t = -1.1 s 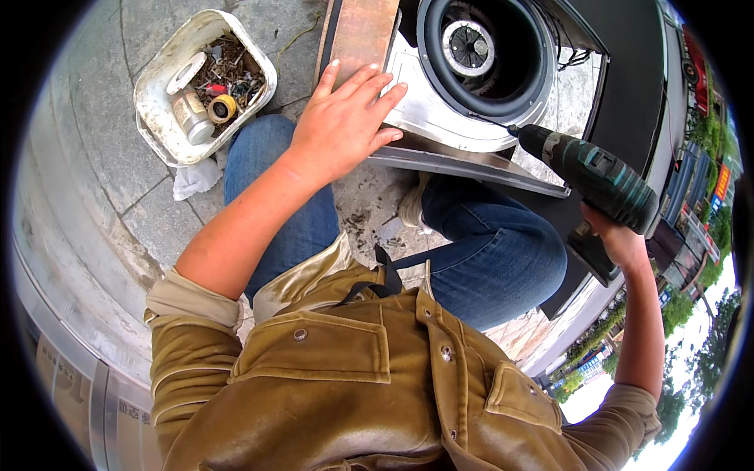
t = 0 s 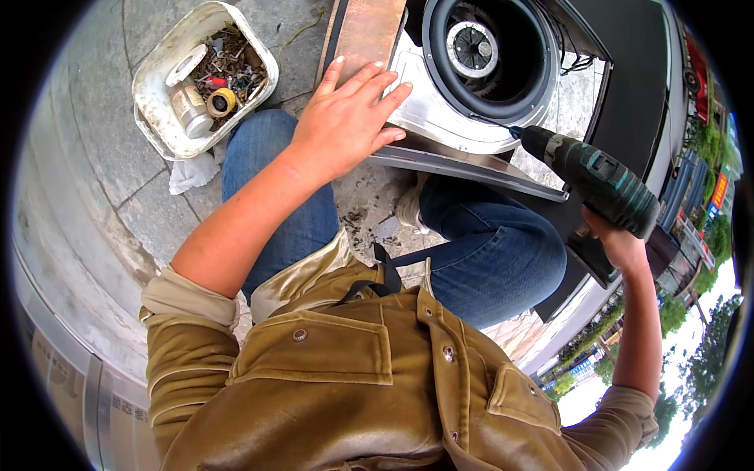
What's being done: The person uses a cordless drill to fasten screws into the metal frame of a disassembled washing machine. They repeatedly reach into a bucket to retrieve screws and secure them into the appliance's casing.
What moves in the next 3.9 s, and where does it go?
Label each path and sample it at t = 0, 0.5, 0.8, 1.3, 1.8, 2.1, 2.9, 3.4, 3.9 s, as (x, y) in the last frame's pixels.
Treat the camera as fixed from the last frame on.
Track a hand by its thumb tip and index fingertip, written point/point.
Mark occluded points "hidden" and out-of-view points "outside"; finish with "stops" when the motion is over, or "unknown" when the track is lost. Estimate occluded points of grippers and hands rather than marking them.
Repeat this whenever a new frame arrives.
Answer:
green and black cordless drill: (601, 184) (601, 184) (603, 182) (615, 175) (619, 170) (620, 170) (618, 170) (619, 166) (593, 147)
right hand: (585, 215)/(587, 197) (586, 209)/(590, 205) (589, 211)/(589, 204) (604, 204)/(605, 196) (612, 201)/(612, 192) (612, 205)/(612, 194) (610, 202)/(610, 192) (611, 200)/(612, 186) (607, 182)/(605, 154)

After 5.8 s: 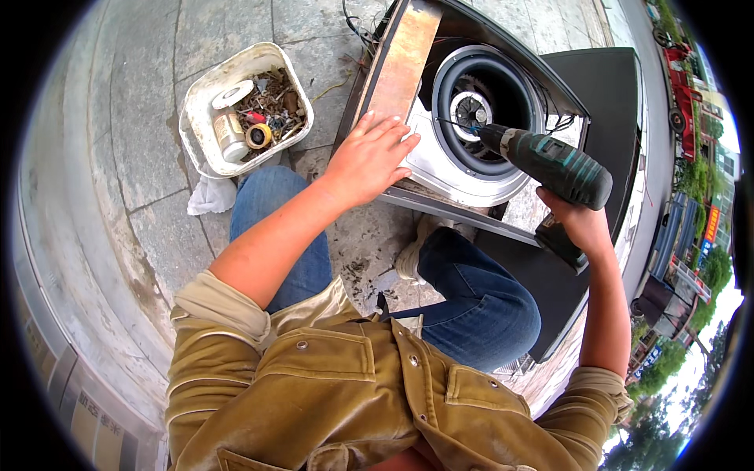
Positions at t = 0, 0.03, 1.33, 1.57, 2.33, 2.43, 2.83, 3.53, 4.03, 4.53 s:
green and black cordless drill: (561, 172) (561, 171) (559, 142) (553, 145) (587, 238) (584, 240) (583, 238) (558, 245) stops
right hand: (541, 193)/(545, 174) (542, 193)/(546, 174) (547, 172)/(550, 147) (544, 174)/(546, 149) (558, 251)/(564, 238) (555, 254)/(560, 241) (553, 249)/(557, 239) (536, 269)/(542, 256) (532, 267)/(535, 249) (536, 266)/(535, 250)

